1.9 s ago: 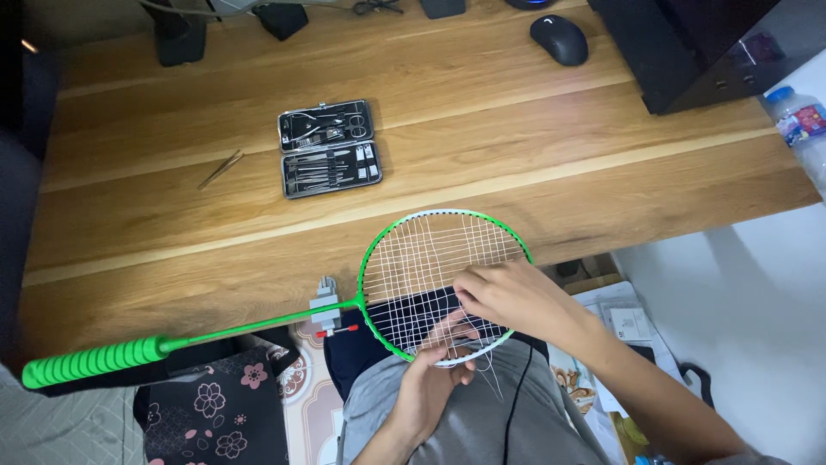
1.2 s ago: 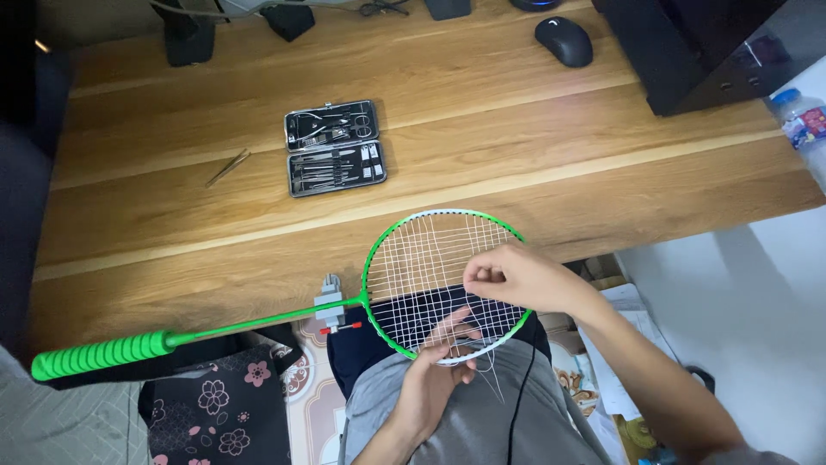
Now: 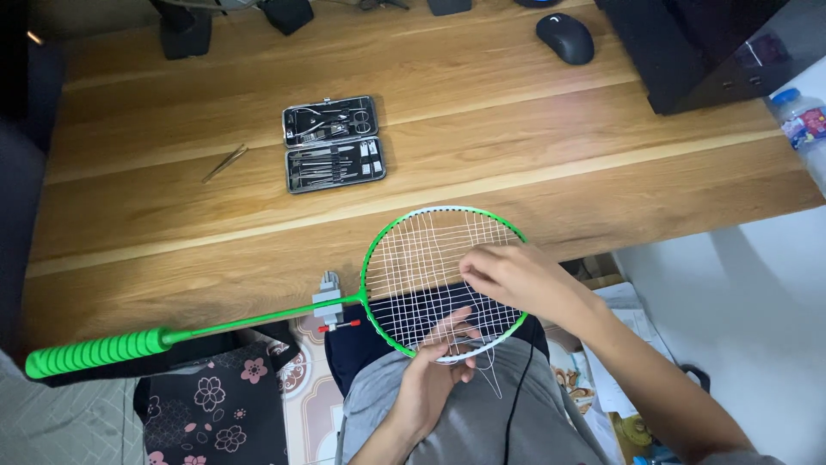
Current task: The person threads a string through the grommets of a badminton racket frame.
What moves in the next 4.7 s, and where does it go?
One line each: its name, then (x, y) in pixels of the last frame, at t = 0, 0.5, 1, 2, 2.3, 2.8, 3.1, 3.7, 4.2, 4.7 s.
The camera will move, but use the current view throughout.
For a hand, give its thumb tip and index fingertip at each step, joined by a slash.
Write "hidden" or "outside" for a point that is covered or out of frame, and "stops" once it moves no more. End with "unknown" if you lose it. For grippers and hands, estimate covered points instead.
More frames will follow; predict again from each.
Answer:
white racket string: (475, 319) (477, 314) (476, 313) (475, 305) (475, 305) (474, 304) (473, 300) (472, 295) stops
right hand: (468, 278)/(469, 272) (469, 269)/(471, 263) (466, 270)/(464, 268) (465, 258)/(466, 257) (462, 258)/(461, 251) (463, 256)/(464, 249) (465, 251)/(465, 245) (463, 244)/(461, 239) (462, 246)/(461, 244) (463, 240)/(463, 236)

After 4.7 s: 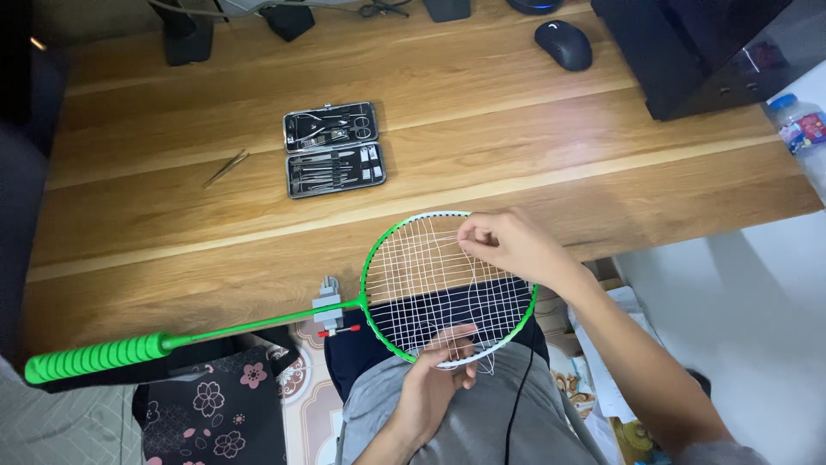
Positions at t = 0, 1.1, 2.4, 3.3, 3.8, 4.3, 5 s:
white racket string: (472, 297) (472, 293) (473, 281) (464, 228) stops
left hand: (444, 348)/(475, 330) (444, 348)/(475, 332) (447, 361)/(461, 329) (448, 226)/(448, 209) (456, 215)/(449, 214) (442, 187)/(445, 179) (443, 201)/(448, 207)
right hand: (463, 245)/(463, 240) (457, 241)/(456, 242) (465, 219)/(461, 217) (463, 226)/(474, 223) (475, 227)/(470, 217) (472, 232)/(476, 229) (471, 234)/(477, 233)

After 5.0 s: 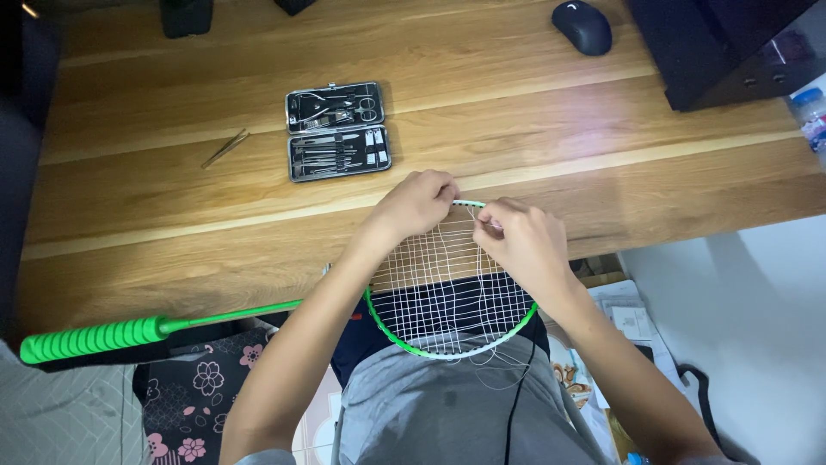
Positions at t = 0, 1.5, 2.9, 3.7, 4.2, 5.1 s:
white racket string: (470, 214) (463, 194) (605, 177) (495, 167) (498, 155) (473, 176)
left hand: (450, 189)/(454, 195) (463, 161)/(462, 176) (468, 196)/(471, 186) (442, 151)/(438, 153) (483, 115)/(475, 143) (464, 193)/(438, 174)
right hand: (478, 224)/(484, 223) (464, 208)/(472, 198) (560, 178)/(540, 192) (594, 155)/(588, 181) (487, 201)/(490, 200) (488, 200)/(498, 216)

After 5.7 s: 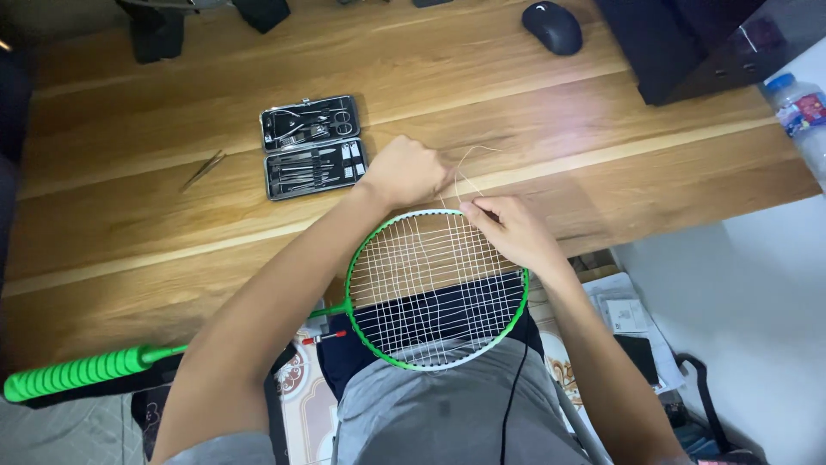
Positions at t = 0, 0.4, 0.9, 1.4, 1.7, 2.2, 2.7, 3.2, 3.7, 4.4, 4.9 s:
white racket string: (460, 174) (461, 170) (471, 167) (465, 162) (460, 164) (467, 165) (453, 159) (482, 154) (482, 165) (460, 188) (459, 181)
left hand: (447, 178)/(431, 183) (460, 172)/(431, 183) (471, 149)/(457, 167) (467, 145)/(456, 168) (458, 143)/(450, 166) (464, 137)/(457, 164) (401, 123)/(408, 143) (382, 118)/(386, 135) (378, 125)/(387, 135) (430, 203)/(432, 196) (449, 162)/(434, 184)
right hand: (466, 207)/(482, 224) (469, 207)/(483, 225) (467, 207)/(481, 226) (465, 209)/(483, 226) (464, 210)/(479, 227) (467, 208)/(477, 223) (571, 152)/(557, 170) (667, 155)/(653, 184) (663, 156)/(645, 179) (475, 170)/(467, 166) (477, 183)/(474, 173)

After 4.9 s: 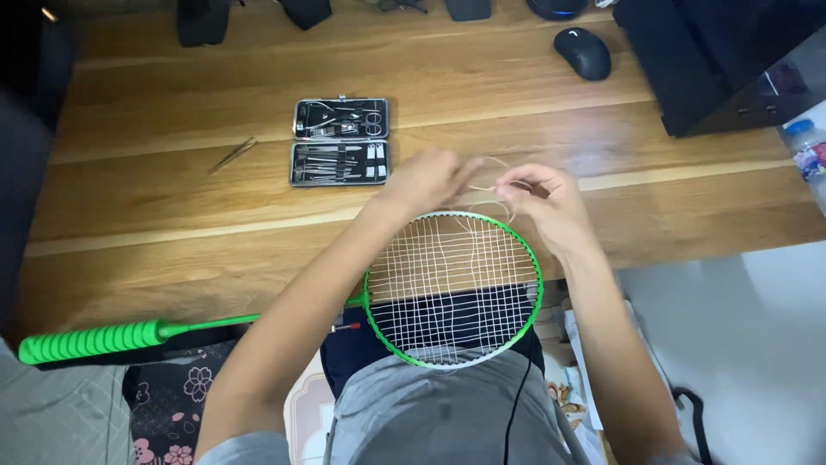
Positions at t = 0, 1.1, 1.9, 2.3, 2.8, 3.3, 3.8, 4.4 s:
white racket string: (485, 189) (480, 177) (466, 190) (466, 189) (463, 187) (463, 187) (463, 186) (481, 205)
left hand: (478, 169)/(460, 190) (436, 169)/(430, 179) (432, 172)/(425, 176) (430, 173)/(425, 176) (431, 173)/(425, 176) (431, 173)/(424, 177) (431, 173)/(424, 178) (451, 203)/(460, 196)
right hand: (504, 192)/(502, 183) (493, 199)/(494, 194) (469, 193)/(469, 186) (467, 195)/(468, 188) (467, 196)/(468, 189) (466, 195)/(467, 189) (466, 200)/(465, 192) (469, 213)/(461, 213)

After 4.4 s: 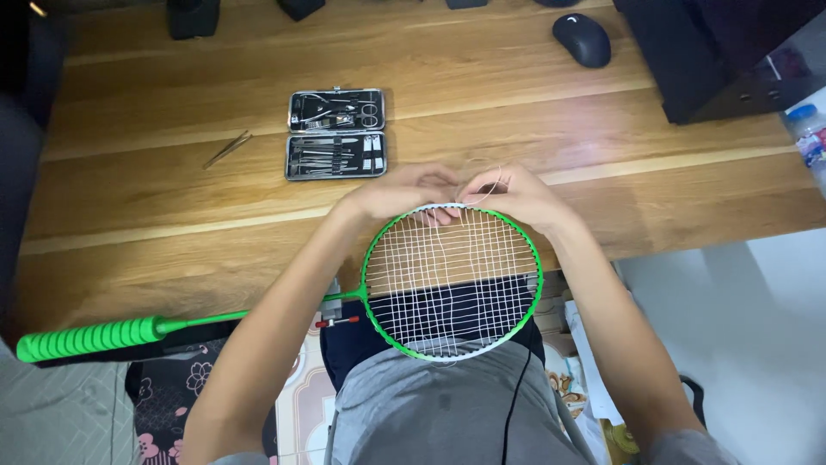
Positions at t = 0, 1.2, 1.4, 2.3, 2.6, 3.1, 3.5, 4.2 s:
white racket string: (480, 194) (478, 190) (478, 188) (484, 187) (483, 182) (482, 184) (479, 184) (472, 169)
left hand: (449, 192)/(459, 185) (460, 223)/(470, 201) (461, 226)/(473, 203) (463, 218)/(479, 200) (465, 217)/(475, 205) (454, 200)/(464, 199) (449, 192)/(459, 197) (450, 192)/(462, 192)
right hand: (467, 203)/(460, 202) (486, 221)/(486, 212) (484, 226)/(483, 217) (468, 241)/(465, 230) (463, 246)/(463, 235) (468, 248)/(474, 242) (468, 248)/(460, 240) (472, 245)/(458, 241)

